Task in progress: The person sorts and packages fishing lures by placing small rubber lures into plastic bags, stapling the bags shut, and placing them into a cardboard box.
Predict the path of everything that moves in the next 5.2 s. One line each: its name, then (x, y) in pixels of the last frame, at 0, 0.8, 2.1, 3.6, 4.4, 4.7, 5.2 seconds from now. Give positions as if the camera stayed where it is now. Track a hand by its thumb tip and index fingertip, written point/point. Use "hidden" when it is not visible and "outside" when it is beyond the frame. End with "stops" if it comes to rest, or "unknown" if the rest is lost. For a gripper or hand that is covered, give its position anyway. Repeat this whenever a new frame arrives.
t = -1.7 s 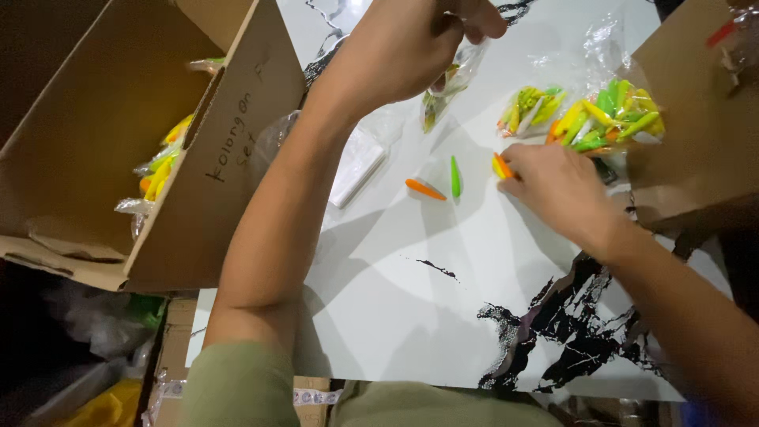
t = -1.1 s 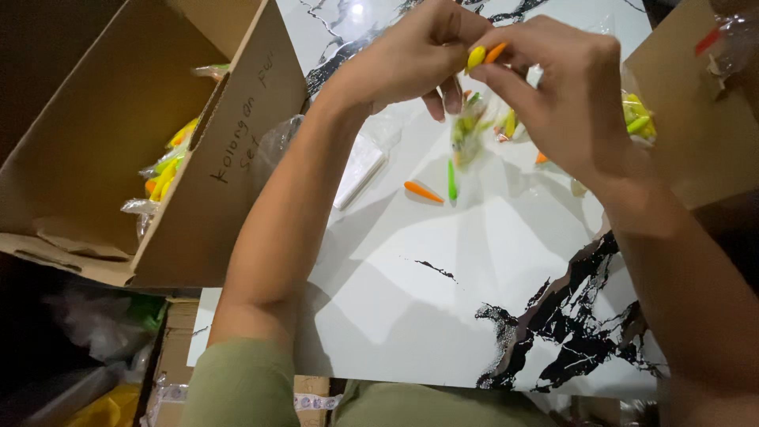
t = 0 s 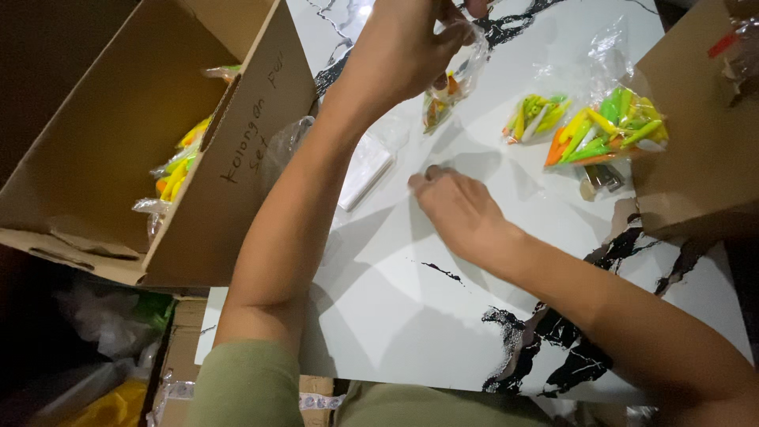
clear bag of mixed lures: (448, 88) (486, 131) (571, 104) (560, 119) (582, 120) (580, 99) (556, 102)
left hand: (454, 29)/(474, 18) (506, 55)/(542, 41) (581, 138)/(585, 154) (579, 147)/(578, 144) (607, 124)/(615, 115) (596, 46)/(609, 39) (565, 20)/(588, 6)
right hand: (441, 201)/(431, 197) (507, 72)/(507, 71) (541, 84)/(561, 58) (589, 65)/(637, 62) (621, 55)/(595, 50) (621, 34)/(616, 12) (601, 55)/(594, 16)

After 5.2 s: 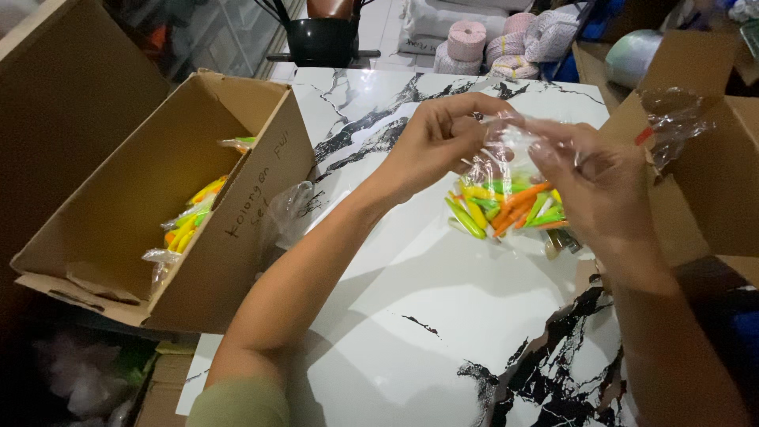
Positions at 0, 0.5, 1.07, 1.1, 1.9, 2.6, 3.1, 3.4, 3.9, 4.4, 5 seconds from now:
clear bag of mixed lures: (503, 184) (489, 183) (504, 184) (501, 183) (502, 181) (487, 171) (482, 168) (488, 176) (483, 170) (473, 181) (472, 185)
metal stapler: (561, 242) (561, 242) (561, 242) (561, 242) (561, 242) (561, 242) (561, 242) (561, 242) (561, 242) (568, 218) (627, 189)
left hand: (500, 129)/(517, 120) (461, 131)/(490, 158) (503, 136)/(515, 134) (501, 133)/(513, 129) (480, 135)/(511, 127) (482, 134)/(500, 126) (477, 120)/(498, 128) (477, 133)/(509, 152) (488, 132)/(478, 139) (483, 142)/(473, 150) (486, 147)/(474, 155)
right hand: (535, 151)/(527, 123) (543, 143)/(526, 131) (530, 146)/(526, 131) (525, 151)/(526, 124) (526, 145)/(521, 152) (524, 143)/(527, 131) (549, 139)/(523, 127) (516, 150)/(510, 155) (543, 150)/(544, 149) (533, 237)/(559, 219) (658, 145)/(599, 146)

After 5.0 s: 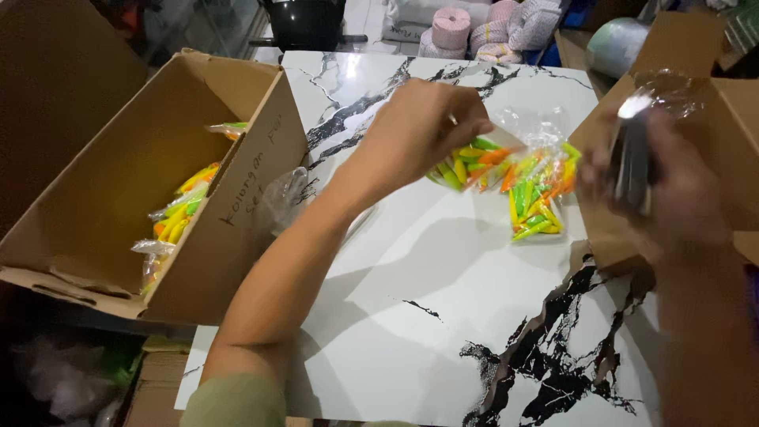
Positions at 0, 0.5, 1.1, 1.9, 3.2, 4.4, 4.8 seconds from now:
clear bag of mixed lures: (474, 163) (496, 169) (503, 180) (511, 174) (68, 136) (205, 183) (205, 183)
small clear plastic bag: (480, 178) (480, 178) (480, 178) (480, 178) (480, 178) (480, 178) (513, 156)
metal stapler: (632, 160) (568, 109) (568, 121) (581, 112) (418, 248) (541, 228) (601, 262)
left hand: (489, 123)/(476, 131) (509, 134)/(491, 143) (522, 145)/(511, 153) (524, 138)/(519, 145) (58, 116)/(45, 115) (442, 187)/(439, 187) (478, 181)/(473, 134)
right hand: (660, 117)/(599, 121) (618, 74)/(589, 81) (611, 73)/(581, 90) (622, 79)/(594, 86) (428, 240)/(443, 236) (534, 239)/(531, 219) (515, 181)/(504, 170)

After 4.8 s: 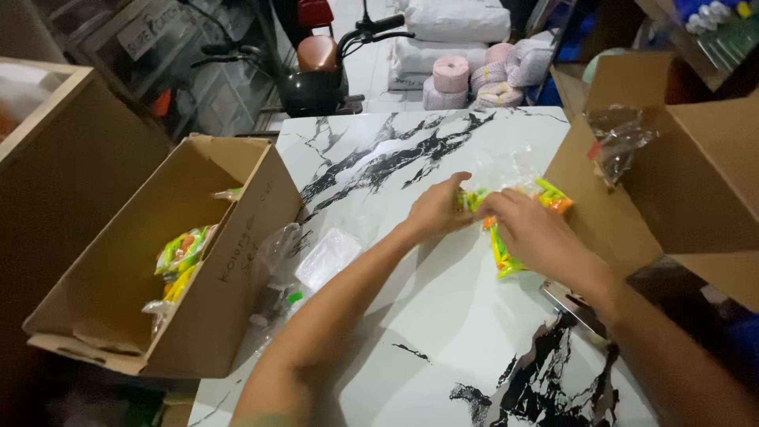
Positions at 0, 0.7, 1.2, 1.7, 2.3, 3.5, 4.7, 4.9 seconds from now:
small clear plastic bag: (473, 202) (440, 227) (457, 241) (490, 197) (493, 157) (426, 147) (452, 201) (460, 214)
orange rubber lure: hidden hidden hidden (414, 221) hidden hidden (471, 177) hidden
left hand: (473, 220)/(467, 175) (441, 205)/(449, 196) (478, 192)/(504, 181) (400, 121)/(408, 82) (477, 159)/(489, 166) (405, 143)/(424, 142) (450, 180)/(477, 161) (459, 193)/(485, 169)
right hand: (503, 221)/(492, 210) (469, 254)/(470, 237) (456, 245)/(454, 218) (480, 206)/(476, 212) (506, 176)/(526, 164) (395, 215)/(400, 204) (482, 180)/(472, 168) (477, 190)/(462, 189)

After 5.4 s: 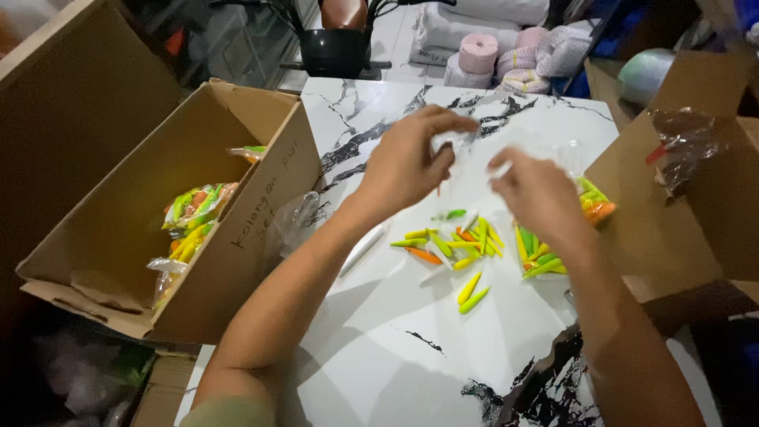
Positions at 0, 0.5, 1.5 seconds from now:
small clear plastic bag: (453, 166) (444, 176) (446, 186)
left hand: (444, 151)/(475, 128) (444, 156)/(467, 136) (444, 160)/(470, 149)
right hand: (493, 183)/(492, 174) (462, 209)/(462, 197) (448, 214)/(451, 212)

